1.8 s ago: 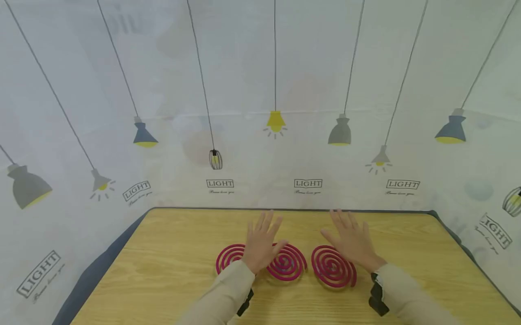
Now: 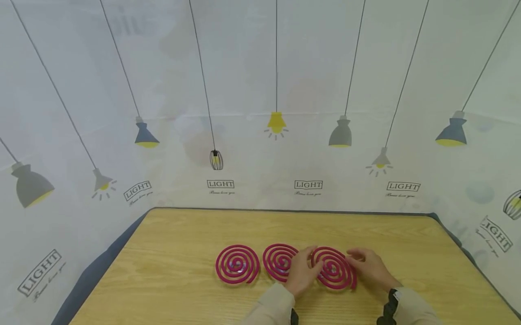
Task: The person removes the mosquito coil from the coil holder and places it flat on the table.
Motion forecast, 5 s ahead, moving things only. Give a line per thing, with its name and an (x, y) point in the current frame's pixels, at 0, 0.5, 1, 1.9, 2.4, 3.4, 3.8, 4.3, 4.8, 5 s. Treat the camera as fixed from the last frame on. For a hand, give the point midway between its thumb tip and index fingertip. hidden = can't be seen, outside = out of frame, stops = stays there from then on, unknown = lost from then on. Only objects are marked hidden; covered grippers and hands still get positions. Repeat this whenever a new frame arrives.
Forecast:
magenta spiral mosquito coil: (334, 268) (333, 268) (333, 268) (333, 266) (332, 265) (329, 258) (325, 249) (322, 241) stops
left hand: (318, 248) (316, 253) (315, 254) (314, 252) (314, 251) (310, 243) (305, 237) (303, 231) stops
right hand: (343, 251) (342, 253) (342, 253) (343, 251) (344, 251) (342, 244) (340, 236) (336, 230) stops

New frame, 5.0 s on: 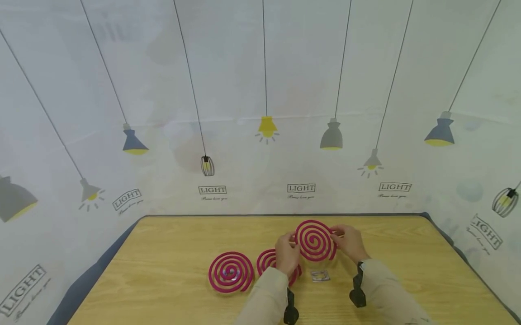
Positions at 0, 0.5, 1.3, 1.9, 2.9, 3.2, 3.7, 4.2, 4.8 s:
left hand: (297, 235) (297, 238) (300, 239) (302, 240) (306, 242) (307, 242) (307, 241) (303, 235) (298, 235)
right hand: (327, 230) (328, 233) (329, 236) (330, 239) (333, 241) (333, 241) (333, 240) (334, 239) (327, 239)

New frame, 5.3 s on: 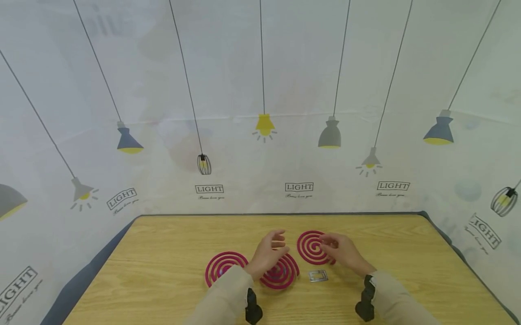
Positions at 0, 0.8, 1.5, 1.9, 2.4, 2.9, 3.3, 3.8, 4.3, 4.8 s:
left hand: (287, 235) (266, 240) (259, 243) (256, 247) (258, 252) (261, 255) stops
right hand: (318, 238) (302, 241) (290, 247) stops

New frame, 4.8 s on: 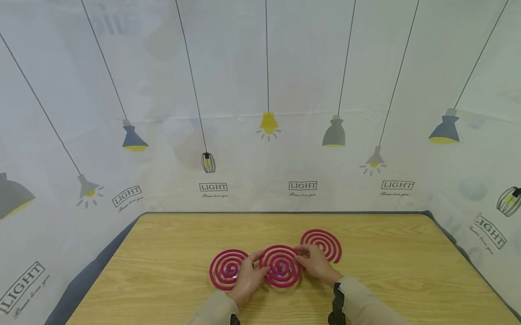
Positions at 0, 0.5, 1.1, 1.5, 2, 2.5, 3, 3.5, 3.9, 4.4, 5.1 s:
magenta spiral mosquito coil: (282, 266) (280, 264) (279, 260) (279, 257) (277, 249) (275, 243) (274, 242) (276, 242) stops
left hand: (267, 254) (266, 250) (264, 246) (263, 243) (262, 237) (259, 233) (259, 231) (261, 233) (262, 235) stops
right hand: (293, 249) (293, 247) (294, 245) (295, 243) (293, 236) (290, 230) (289, 228) (291, 230) (293, 232) stops

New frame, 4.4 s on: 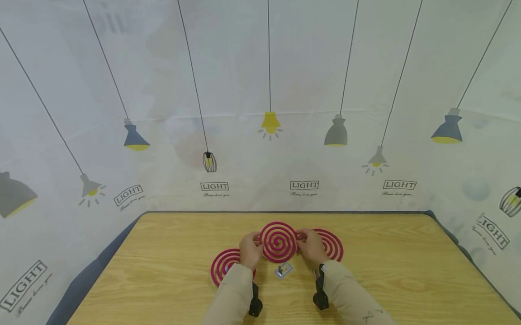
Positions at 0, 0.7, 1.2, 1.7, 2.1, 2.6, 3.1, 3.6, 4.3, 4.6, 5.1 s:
left hand: (263, 235) (264, 238) (263, 241) (264, 241) (261, 240) (261, 238) (261, 235) (259, 231) (243, 233) (234, 234) (227, 239)
right hand: (295, 233) (295, 236) (295, 237) (295, 237) (296, 237) (296, 237) (295, 236) (291, 238) (278, 240) (270, 241) (259, 247)

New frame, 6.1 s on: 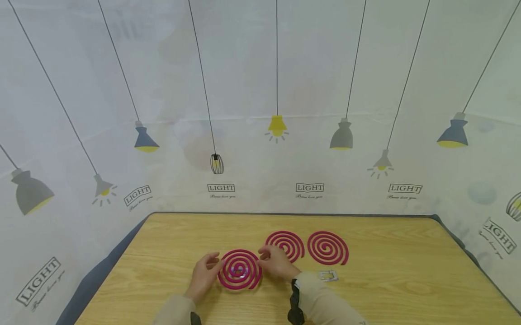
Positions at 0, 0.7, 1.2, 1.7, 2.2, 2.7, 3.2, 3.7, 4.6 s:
magenta spiral mosquito coil: (239, 270) (239, 270) (239, 270) (239, 270) (239, 270) (239, 268) (239, 268) (238, 266) (240, 258)

